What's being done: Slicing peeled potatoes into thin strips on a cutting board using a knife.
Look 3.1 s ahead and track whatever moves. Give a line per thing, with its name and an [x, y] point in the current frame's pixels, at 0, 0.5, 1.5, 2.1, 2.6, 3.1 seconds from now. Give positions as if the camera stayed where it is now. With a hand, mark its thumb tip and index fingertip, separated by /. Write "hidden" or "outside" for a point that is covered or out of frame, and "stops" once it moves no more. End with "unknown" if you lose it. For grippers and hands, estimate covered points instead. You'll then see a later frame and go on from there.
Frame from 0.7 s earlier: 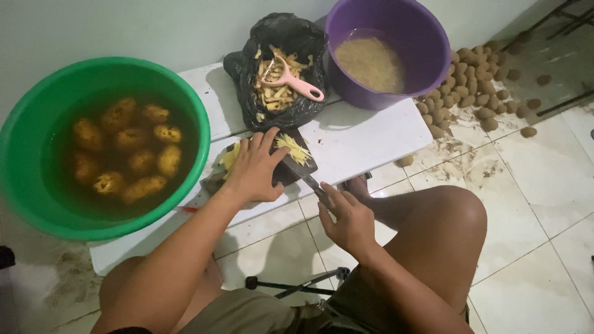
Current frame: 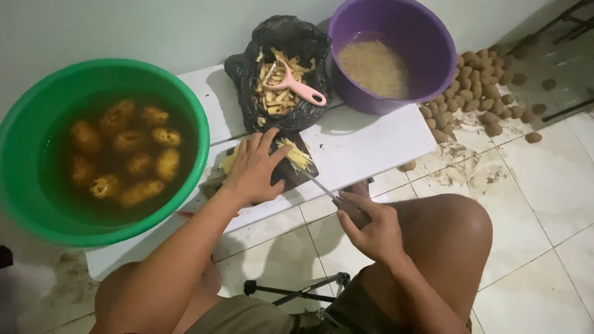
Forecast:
kitchen knife: [324, 189] [334, 187] [307, 184] [309, 182] [308, 184] [301, 188]
stack of peeled potato slices: [228, 161] [239, 160] [259, 158] [263, 160] [261, 165] [258, 159]
left hand: [279, 184]/[287, 148] [291, 179]/[284, 144] [258, 170]/[258, 157] [257, 163]/[255, 160] [264, 155]/[266, 145] [252, 153]/[260, 142]
right hand: [340, 213]/[341, 196] [352, 210]/[350, 194] [323, 207]/[323, 200] [327, 206]/[326, 199] [325, 208]/[323, 201] [313, 212]/[314, 197]

